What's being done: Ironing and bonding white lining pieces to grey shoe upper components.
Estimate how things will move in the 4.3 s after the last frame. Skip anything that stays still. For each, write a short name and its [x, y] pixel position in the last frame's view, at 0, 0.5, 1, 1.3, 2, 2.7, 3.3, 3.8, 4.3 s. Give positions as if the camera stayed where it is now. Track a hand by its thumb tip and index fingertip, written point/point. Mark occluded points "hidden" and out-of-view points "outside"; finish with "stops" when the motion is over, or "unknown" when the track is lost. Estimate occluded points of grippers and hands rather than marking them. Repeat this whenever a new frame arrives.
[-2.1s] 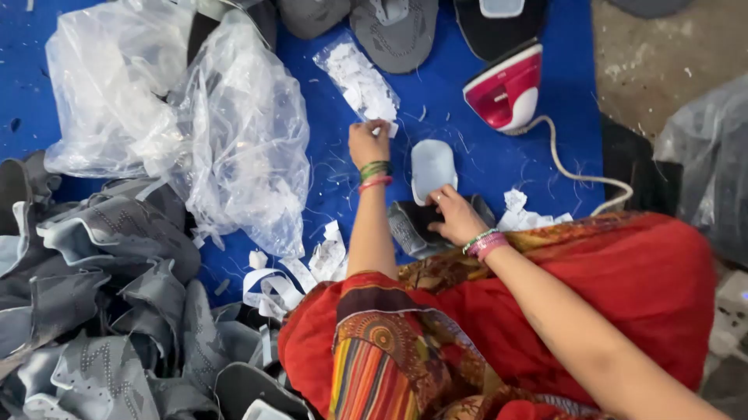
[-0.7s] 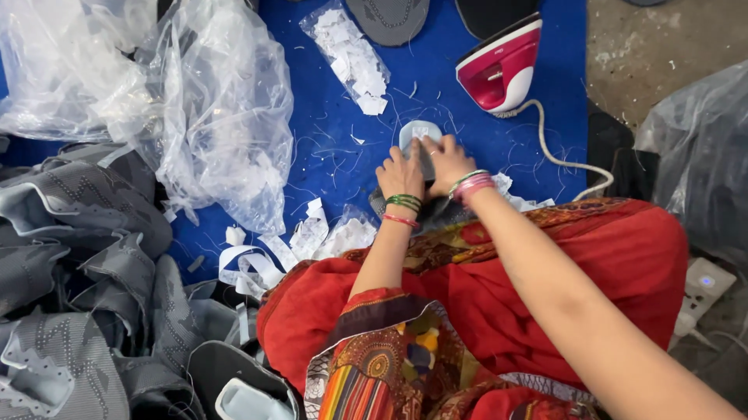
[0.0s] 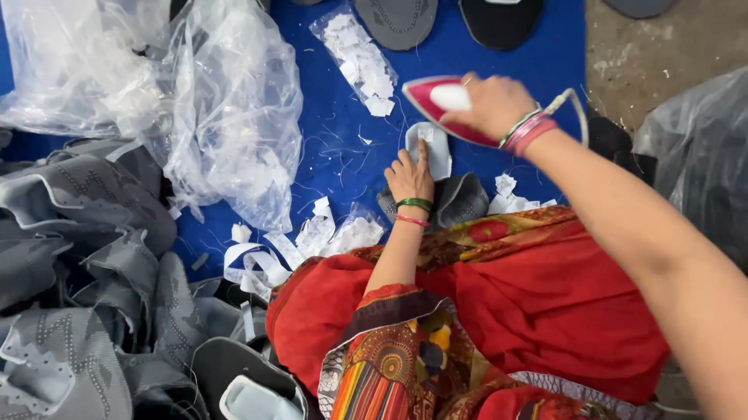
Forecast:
pink and white electric iron: [458, 110] [474, 104] [471, 128] [465, 116] [472, 126] [511, 69] [531, 80] stops
grey shoe upper with pale tongue: hidden hidden hidden [175, 191] [175, 191] [175, 191] [197, 204] [369, 134] [428, 122]
left hand: [418, 166]/[420, 140] [463, 217]/[446, 181] [468, 203]/[452, 174] [469, 205]/[453, 175] [471, 205]/[456, 176] [465, 197]/[461, 174] [257, 251]/[217, 230] [306, 107]/[320, 91] [409, 119]/[379, 91]
right hand: [445, 117]/[474, 88] [430, 127]/[446, 102] [444, 147]/[459, 122] [434, 142]/[449, 117] [439, 140]/[455, 116] [511, 91]/[537, 85] outside [402, 186]/[418, 106] [492, 76]/[440, 80]

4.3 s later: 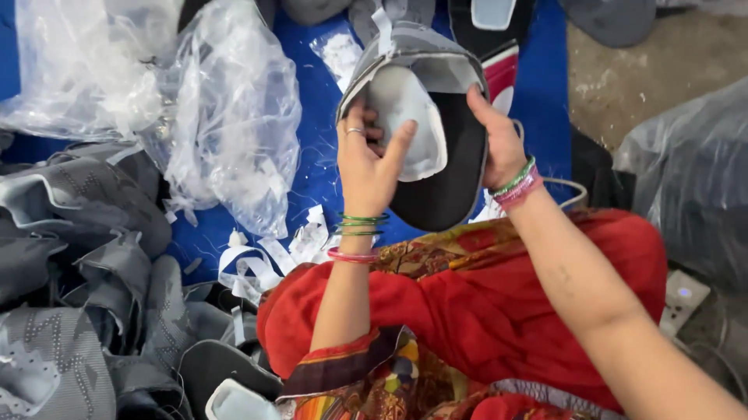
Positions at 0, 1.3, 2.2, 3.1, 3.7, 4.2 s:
pink and white electric iron: [500, 79] [500, 79] [500, 79] [500, 79] [467, 98] [479, 119]
grey shoe upper with pale tongue: [415, 123] [423, 181] [431, 183] [429, 196] stops
small white label: hidden [372, 125] [426, 135] [436, 136] stops
left hand: [398, 119]/[372, 96] [386, 141]/[385, 136] [410, 135]/[417, 131] [419, 166]/[426, 143] [420, 164]/[428, 140] [470, 227]/[456, 192]
right hand: [472, 87]/[427, 90] [430, 223]/[427, 193] [435, 195]/[441, 149] [437, 199]/[431, 145] [451, 106]/[475, 80] [440, 136]/[455, 114]

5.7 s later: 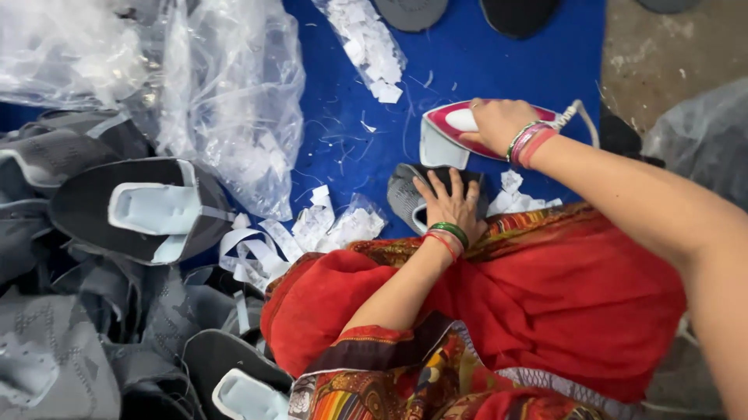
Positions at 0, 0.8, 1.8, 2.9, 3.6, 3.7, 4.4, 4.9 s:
pink and white electric iron: [491, 126] [517, 51] [534, 69] stops
grey shoe upper with pale tongue: [143, 210] [143, 210] [169, 214] [472, 167] [445, 197] [445, 196] [438, 191] [442, 191]
small white label: hidden hidden hidden hidden hidden hidden [387, 117] [427, 128]
left hand: [485, 226]/[472, 179] [468, 194]/[473, 182] [260, 202]/[202, 200] [443, 153]/[429, 145] [390, 123]/[390, 119] [385, 121]/[389, 117] [385, 111]/[378, 118] [413, 122]/[418, 118]
right hand: [461, 136]/[481, 108] [518, 102]/[536, 89] outside [523, 87]/[483, 97] [425, 233]/[420, 205] [422, 228]/[421, 205] [435, 203]/[442, 153] [432, 203]/[442, 149]

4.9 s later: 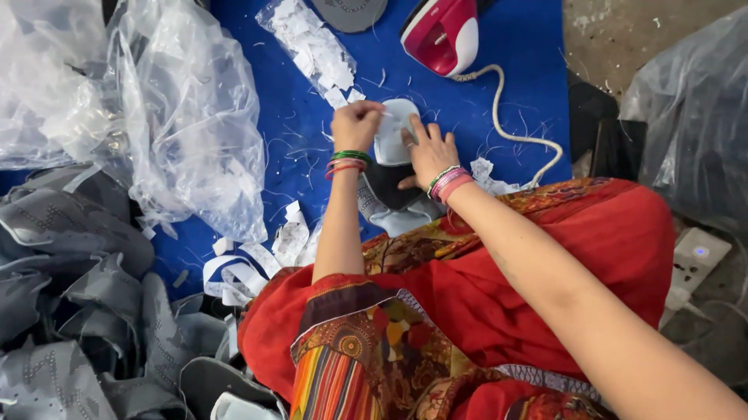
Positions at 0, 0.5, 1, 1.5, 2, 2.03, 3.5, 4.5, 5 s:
pink and white electric iron: [442, 35] [442, 35] [442, 35] [416, 31] [402, 114] [404, 116] [389, 139] [409, 60] [443, 85]
grey shoe upper with pale tongue: [397, 177] [401, 182] [397, 182] [406, 177] [402, 185] [402, 184] [400, 188] [403, 186] [422, 193]
left hand: [369, 109]/[374, 105] [395, 102]/[400, 84] [389, 153]/[390, 123] [383, 153]/[391, 122] [394, 151]/[393, 121] [411, 160]/[405, 132] [444, 216]/[431, 177] [445, 215]/[432, 176] [409, 174]/[391, 175]
right hand: [404, 189]/[404, 132] [405, 194]/[402, 122] [406, 188]/[396, 121] [436, 53]/[460, 28] [394, 122]/[408, 96] [394, 121]/[408, 96] [397, 128]/[413, 99] [444, 86]/[470, 70] [395, 121]/[411, 134]

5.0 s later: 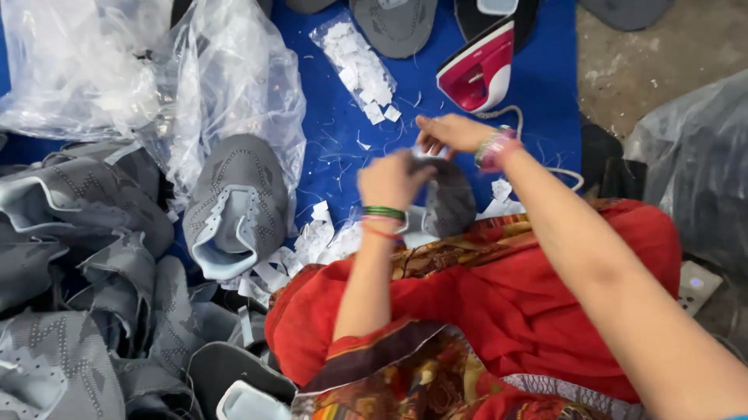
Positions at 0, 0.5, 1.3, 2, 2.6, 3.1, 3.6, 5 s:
grey shoe upper with pale tongue: [236, 205] [251, 206] [429, 132] [407, 194] [406, 197] [406, 204] [407, 203] [403, 211]
large clear plastic bag: [238, 91] [238, 91] [238, 91] [238, 91] [238, 91] [219, 148] [218, 137] [224, 119]
left hand: [431, 171]/[413, 171] [270, 208]/[258, 202] [425, 150]/[402, 119] [406, 171]/[390, 143] [383, 171]/[390, 154] [253, 175]/[262, 157] [264, 168]/[261, 168] [401, 150]/[388, 155]
right hand: [420, 126]/[432, 140] outside [473, 122]/[443, 120] [410, 234]/[403, 212] [410, 211]/[412, 201] [400, 232]/[399, 205] [398, 232]/[399, 204] [405, 217]/[412, 160]

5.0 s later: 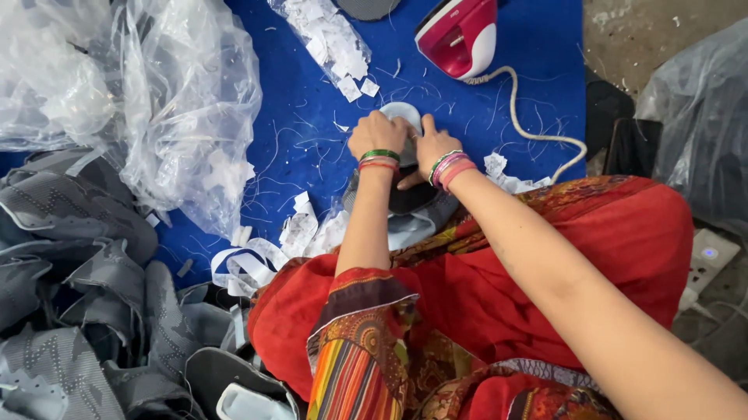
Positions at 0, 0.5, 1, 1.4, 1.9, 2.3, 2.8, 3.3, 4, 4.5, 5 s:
pink and white electric iron: [458, 37] [458, 37] [458, 37] [457, 24] [431, 96] [443, 73] [442, 116] [427, 86] [423, 54] [501, 21] [519, 41]
grey shoe upper with pale tongue: [403, 187] [405, 183] [406, 186] [403, 175] [405, 177] [403, 174] [404, 178] [405, 175] [411, 172] [436, 190] hidden
grey shoe upper with pale tongue: hidden [171, 212] [171, 212] [171, 212] [171, 212] [171, 212] [171, 212] [171, 212] [171, 212] [171, 212] [193, 206]
left hand: [397, 117]/[383, 125] [393, 116]/[388, 121] [396, 146]/[395, 120] [394, 144]/[390, 116] [396, 138]/[392, 115] [448, 205]/[427, 171] [452, 204]/[431, 163] [456, 201]/[432, 159] [454, 202]/[433, 161] [434, 156]/[429, 155] [276, 180]/[233, 177]
right hand: [405, 193]/[409, 128] [406, 186]/[406, 108] [420, 177]/[402, 116] [449, 74]/[492, 41] [413, 119]/[421, 82] [411, 98]/[426, 61] [418, 135]/[426, 104] [402, 116]/[412, 83] [414, 66]/[437, 32] [500, 51]/[533, 36] outside

